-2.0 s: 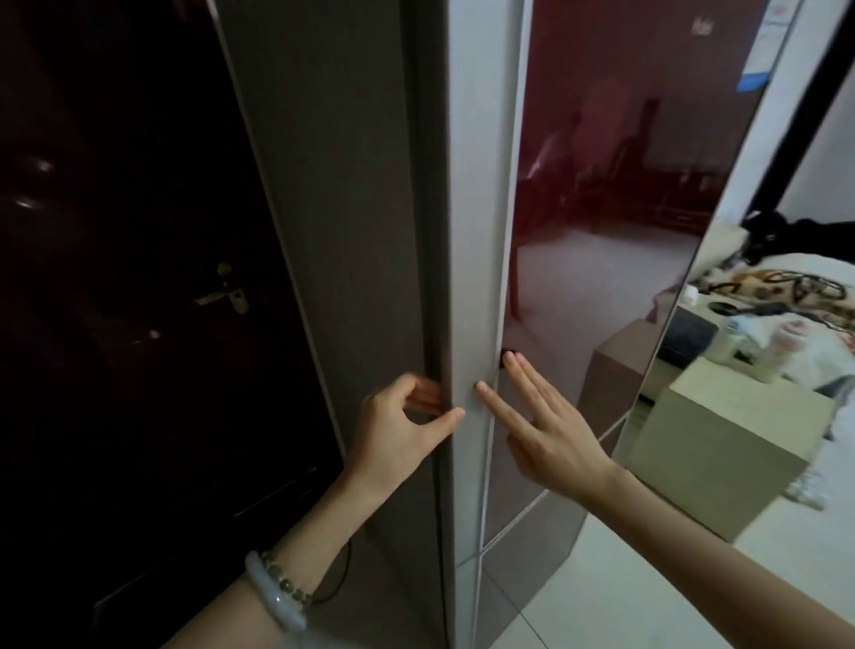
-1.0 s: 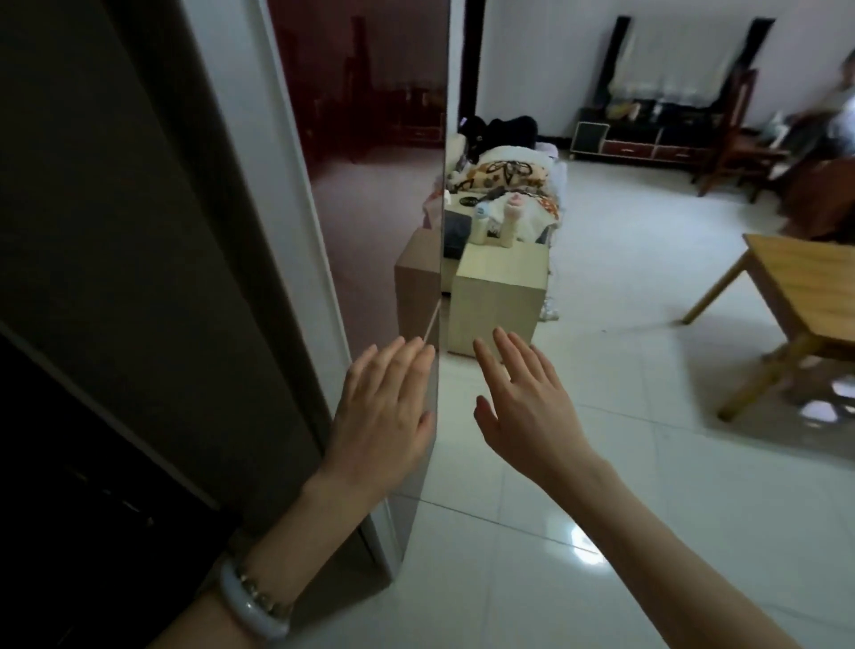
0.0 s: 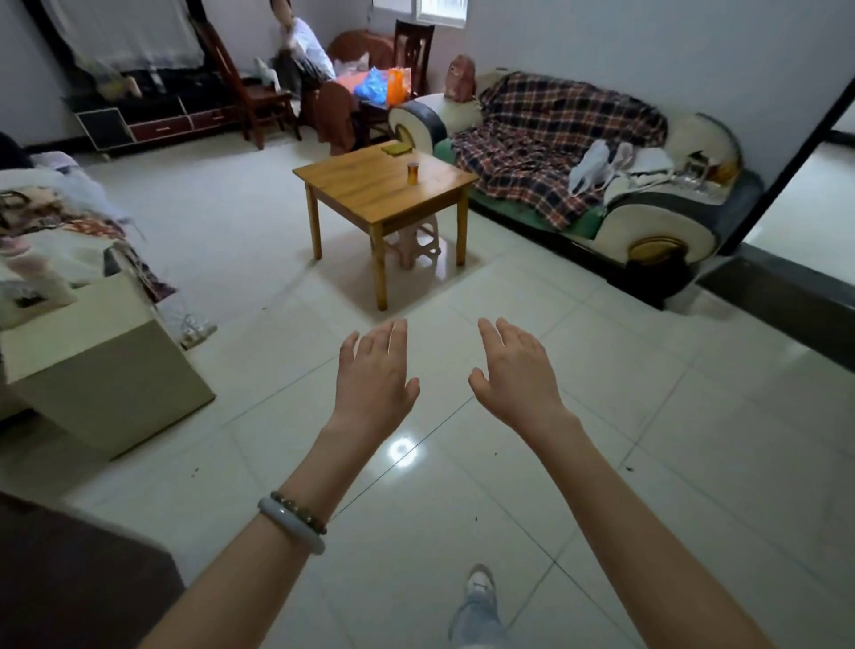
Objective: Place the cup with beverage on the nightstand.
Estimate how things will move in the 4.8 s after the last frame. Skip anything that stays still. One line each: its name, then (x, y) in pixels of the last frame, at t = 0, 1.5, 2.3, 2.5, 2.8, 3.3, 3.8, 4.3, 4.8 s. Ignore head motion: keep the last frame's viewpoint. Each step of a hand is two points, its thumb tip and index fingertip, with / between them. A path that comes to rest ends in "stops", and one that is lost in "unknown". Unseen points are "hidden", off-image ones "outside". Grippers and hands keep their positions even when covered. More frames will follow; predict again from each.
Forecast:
left hand: (418, 367)/(400, 309) (492, 164)/(483, 139) (475, 131)/(464, 114) (464, 127)/(453, 110) (441, 114)/(431, 100) (422, 110)/(409, 100) (419, 149)/(404, 146) (421, 162)/(407, 164) (418, 148)/(406, 147)
right hand: (478, 365)/(485, 312) (523, 152)/(522, 134) (498, 114)/(494, 102) (485, 107)/(481, 95) (460, 97)/(455, 87) (434, 99)/(429, 92) (427, 144)/(419, 140) (422, 166)/(414, 163) (422, 150)/(412, 148)

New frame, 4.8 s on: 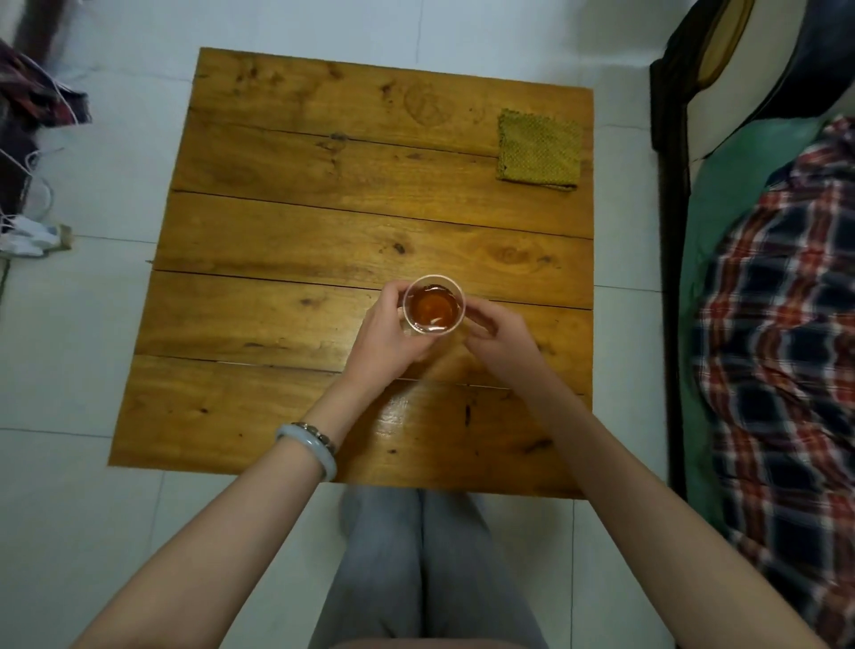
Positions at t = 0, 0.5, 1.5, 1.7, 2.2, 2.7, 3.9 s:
clear plastic cup of amber drink: (434, 306) (185, 361) hidden hidden hidden hidden outside
left hand: (451, 332)/(419, 291) (230, 408)/(127, 346) unknown
right hand: (467, 342)/(450, 301) (280, 402)/(207, 340) unknown

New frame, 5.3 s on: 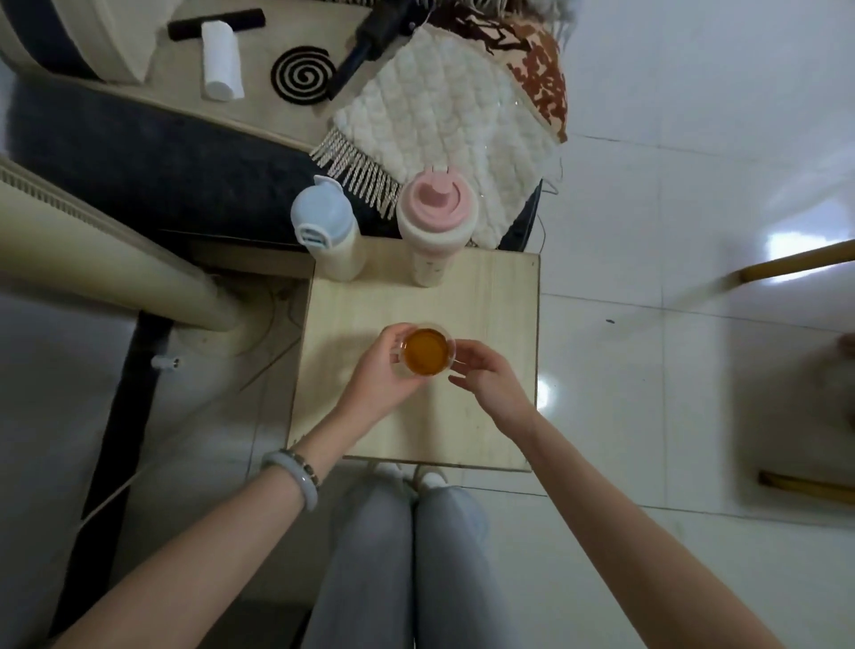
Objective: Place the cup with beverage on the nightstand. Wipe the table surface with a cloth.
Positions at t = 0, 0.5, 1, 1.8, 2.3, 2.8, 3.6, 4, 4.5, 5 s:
left hand: (437, 375)/(419, 328) (437, 379)/(420, 335) (407, 392)/(385, 316) outside unknown
right hand: (469, 381)/(444, 349) (457, 383)/(442, 358) (490, 390)/(478, 350) outside unknown

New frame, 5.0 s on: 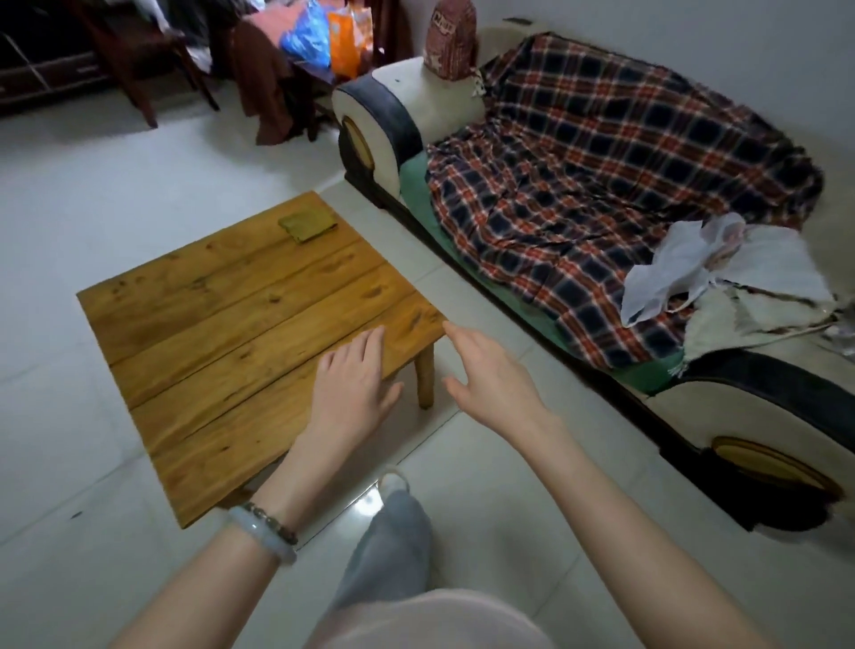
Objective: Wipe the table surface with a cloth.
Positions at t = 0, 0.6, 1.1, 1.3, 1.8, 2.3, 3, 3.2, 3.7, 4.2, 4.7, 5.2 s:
folded olive-yellow cloth: (307, 222) (307, 222) (307, 222) (307, 222) (307, 222) (308, 223) (313, 256) (320, 278) (319, 315) (285, 320) (295, 338) (288, 364)
left hand: (396, 391)/(376, 333) (319, 260)/(288, 219) (276, 247)/(244, 220) (270, 244)/(243, 223) (280, 264)/(261, 260) (286, 276)/(268, 273) (283, 300)/(266, 301) (292, 317)/(273, 320) (311, 367)/(271, 378) (309, 376)/(261, 377) (318, 401)/(262, 402) (318, 403)/(260, 404)
right hand: (442, 371)/(444, 314) (352, 228)/(342, 185) (305, 205)/(289, 175) (300, 194)/(288, 171) (299, 223)/(295, 212) (290, 236)/(290, 219) (305, 266)/(293, 264) (314, 288)/(304, 289) (313, 332)/(301, 328) (283, 342)/(265, 334) (299, 361)/(277, 354) (294, 386)/(272, 385)

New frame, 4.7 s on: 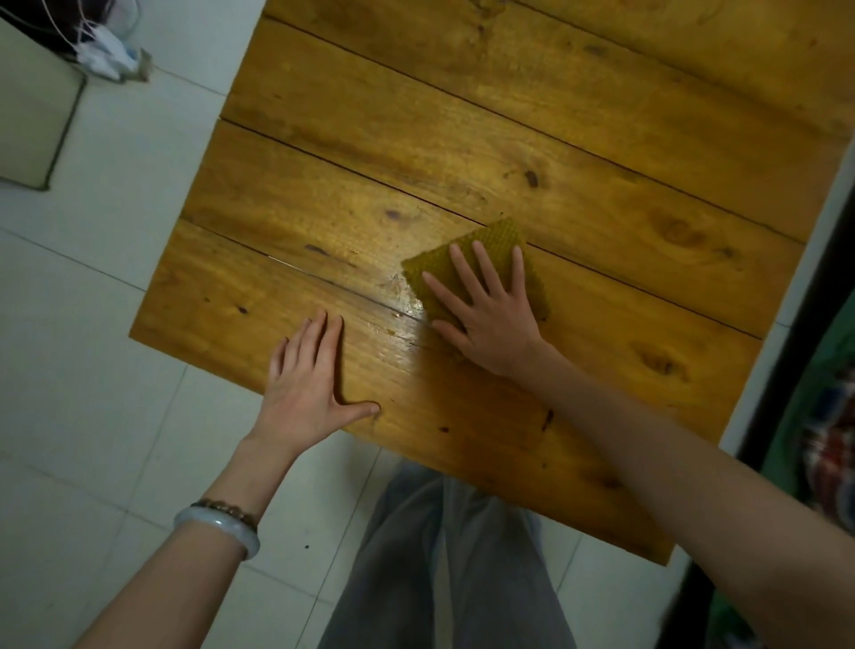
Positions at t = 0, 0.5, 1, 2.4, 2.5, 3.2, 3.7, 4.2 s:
folded olive-yellow cloth: (476, 281) (418, 309) (474, 347) (479, 194) (473, 180) (609, 216) (497, 172) (448, 184)
left hand: (381, 409)/(333, 315) (378, 410)/(327, 318) (385, 402)/(331, 316) (430, 298)/(380, 219) (437, 288)/(388, 208) (452, 294)/(400, 205) (430, 300)/(377, 208) (424, 321)/(365, 227)
right hand: (435, 321)/(430, 270) (382, 353)/(370, 307) (433, 386)/(422, 337) (433, 221)/(435, 171) (427, 204)/(428, 154) (553, 209)/(571, 170) (452, 187)/(459, 138) (404, 206)/(399, 157)

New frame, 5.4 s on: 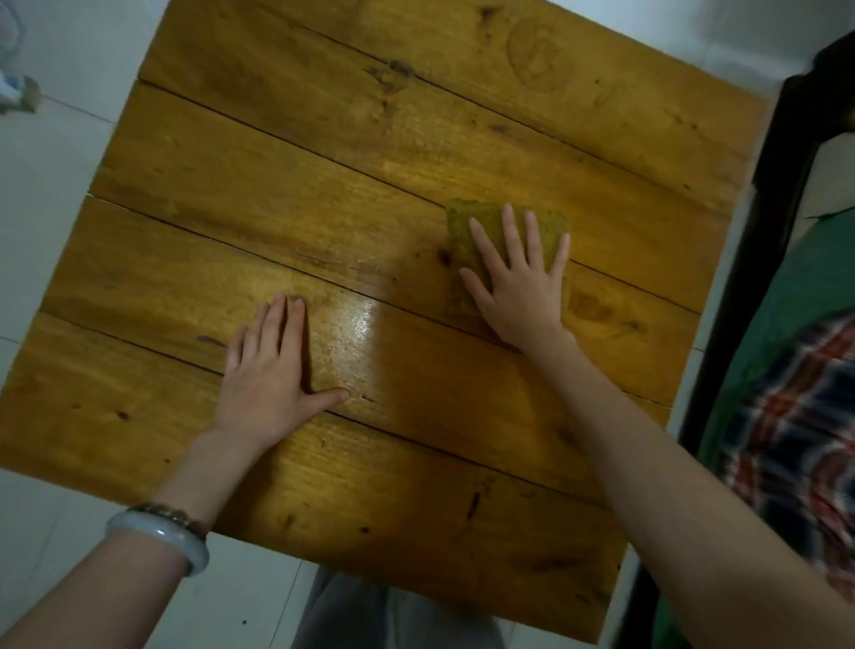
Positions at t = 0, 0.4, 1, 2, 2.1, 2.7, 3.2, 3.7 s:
folded olive-yellow cloth: (508, 265) (553, 324) (389, 401) (419, 365) (420, 361) (431, 352) (572, 250) (676, 170)
left hand: (352, 393)/(296, 296) (340, 411)/(290, 319) (315, 461)/(262, 361) (370, 394)/(329, 340) (391, 377)/(350, 328) (400, 335)/(386, 341) (539, 234)/(528, 221) (642, 144)/(644, 120)
right hand: (464, 271)/(477, 224) (499, 313)/(531, 275) (348, 427)/(349, 372) (472, 373)/(486, 349) (479, 374)/(494, 350) (484, 340)/(482, 344) (634, 245)/(630, 238) (729, 169)/(730, 166)

